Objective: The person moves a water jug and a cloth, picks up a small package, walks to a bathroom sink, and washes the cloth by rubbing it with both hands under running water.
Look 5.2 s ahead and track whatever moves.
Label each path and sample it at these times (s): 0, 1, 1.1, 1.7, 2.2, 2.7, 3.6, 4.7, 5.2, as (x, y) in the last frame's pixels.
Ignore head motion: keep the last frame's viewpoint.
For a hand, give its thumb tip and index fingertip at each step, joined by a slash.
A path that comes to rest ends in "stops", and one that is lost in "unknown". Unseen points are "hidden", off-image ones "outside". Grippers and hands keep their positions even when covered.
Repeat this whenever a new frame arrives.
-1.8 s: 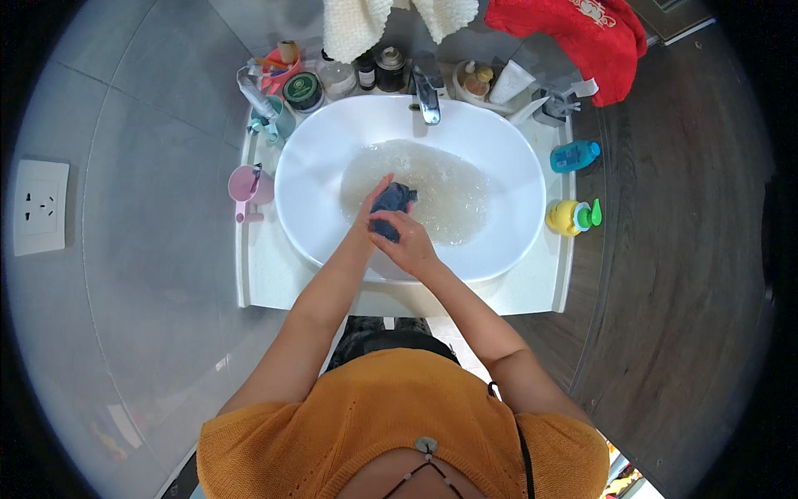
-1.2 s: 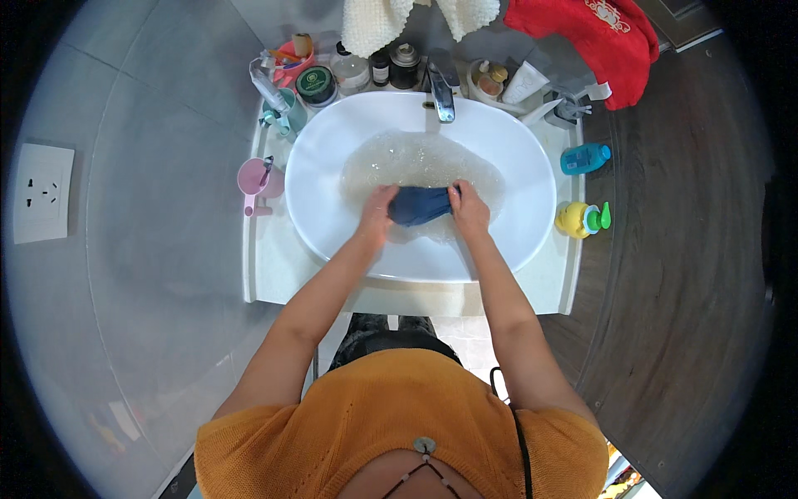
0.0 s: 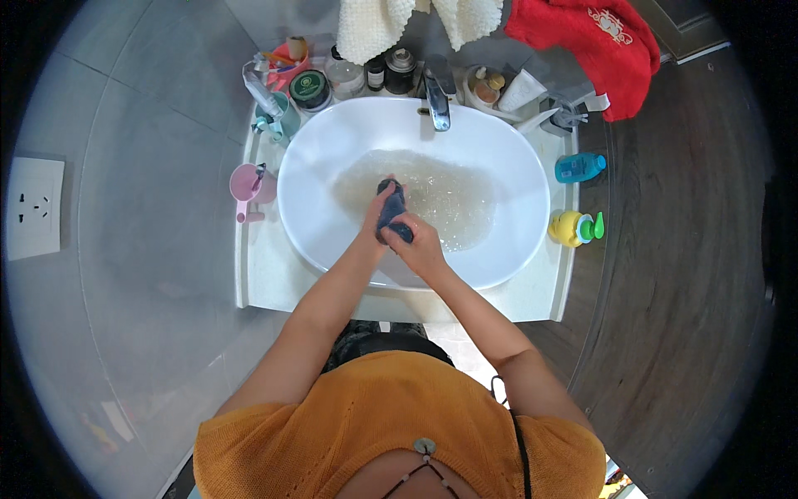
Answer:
blue cloth: (394, 211) (399, 206) (400, 203) (395, 206) (410, 195) (428, 197) (416, 205) (412, 214) (432, 289)
left hand: (387, 181)/(397, 184) (366, 186)/(377, 189) (366, 186)/(376, 189) (373, 181)/(388, 184) (387, 164)/(416, 169) (414, 161)/(430, 172) (369, 188)/(386, 200) (399, 201)/(436, 209) (414, 277)/(462, 295)
right hand: (386, 235)/(391, 222) (424, 216)/(428, 204) (429, 211)/(433, 202) (408, 206)/(404, 191) (409, 208)/(426, 176) (417, 200)/(430, 184) (417, 212)/(421, 182) (444, 219)/(450, 184) (440, 257)/(436, 249)

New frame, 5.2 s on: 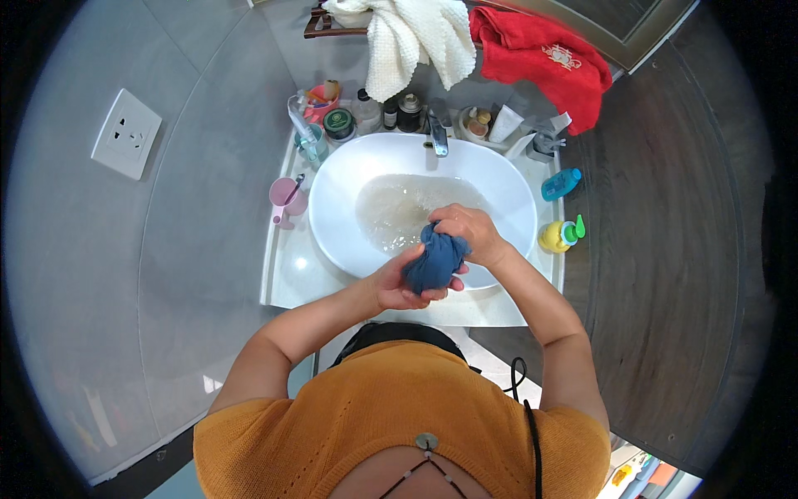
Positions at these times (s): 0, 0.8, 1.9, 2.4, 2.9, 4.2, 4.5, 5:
blue cloth: (435, 259) (436, 209) (431, 260) (425, 242) (420, 233) (416, 205) (436, 192) (455, 174)
left hand: (421, 243)/(459, 266) (421, 224)/(424, 194) (438, 254)/(450, 268) (422, 262)/(419, 251) (410, 221)/(412, 214) (389, 194)/(403, 193) (399, 184)/(414, 181) (429, 180)/(426, 162)
right hand: (441, 239)/(437, 225) (433, 226)/(430, 218) (446, 242)/(426, 231) (438, 241)/(436, 235) (409, 250)/(417, 249) (451, 200)/(445, 176) (498, 177)/(479, 173) (519, 143)/(482, 132)

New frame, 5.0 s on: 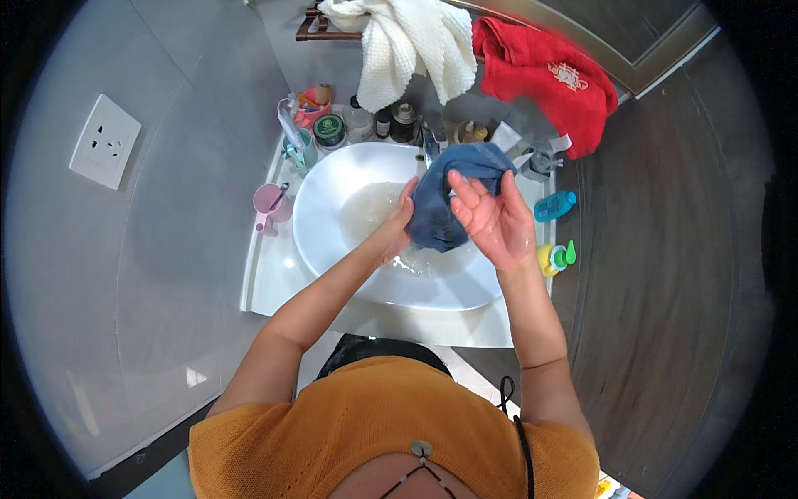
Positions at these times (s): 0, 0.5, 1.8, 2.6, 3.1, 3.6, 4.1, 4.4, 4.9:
blue cloth: (445, 193) (424, 204) (429, 136) (513, 245) (519, 295) (433, 321) (283, 270) (274, 266) (270, 269)
left hand: (417, 199)/(417, 177) (410, 206)/(431, 182) (370, 230)/(374, 219) (341, 255)/(347, 247) (389, 283)/(396, 278) (316, 291)/(321, 285) (261, 305)/(261, 296) (261, 298)/(256, 286) (297, 261)/(300, 253)
right hand: (515, 169)/(476, 155) (438, 226)/(437, 190) (466, 183)/(467, 175) (558, 240)/(554, 222) (528, 295)/(545, 284) (432, 346)/(426, 332) (289, 302)/(280, 284) (296, 296)/(287, 288) (413, 240)/(413, 234)

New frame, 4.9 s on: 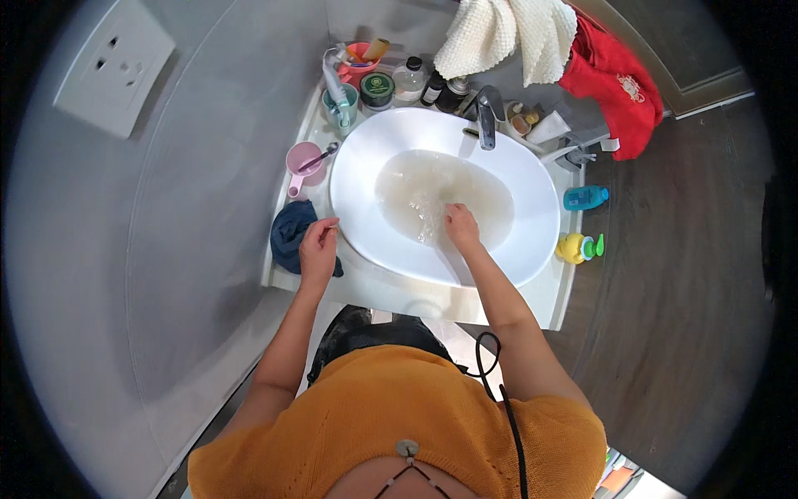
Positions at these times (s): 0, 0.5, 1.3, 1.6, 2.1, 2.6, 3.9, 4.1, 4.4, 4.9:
left hand: (332, 231)/(335, 222) (355, 235)/(358, 225) (362, 231)/(367, 222) (402, 200)/(406, 192) (457, 146)/(461, 149) (481, 145)/(476, 156) (430, 186)/(429, 186) (430, 194)/(435, 190) (416, 211)/(412, 196) (380, 221)/(383, 214)
right hand: (447, 214)/(446, 209) (443, 210)/(444, 208) (455, 200)/(454, 202) (511, 137)/(501, 136) (515, 107)/(502, 102) (530, 190)/(522, 201) (492, 213)/(488, 208) (513, 229)/(509, 218) (512, 208)/(521, 185) (487, 136)/(496, 110)

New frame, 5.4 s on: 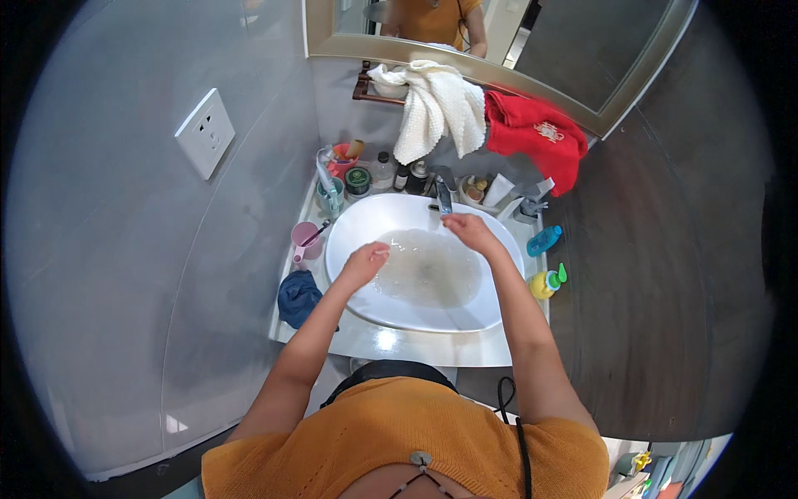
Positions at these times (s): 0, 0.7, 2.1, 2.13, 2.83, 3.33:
left hand: (384, 256)/(385, 250) (395, 285)/(395, 274) (538, 484)/(548, 477) (540, 484)/(550, 477) outside outside
right hand: (446, 227)/(446, 222) (463, 267)/(452, 258) outside outside outside unknown

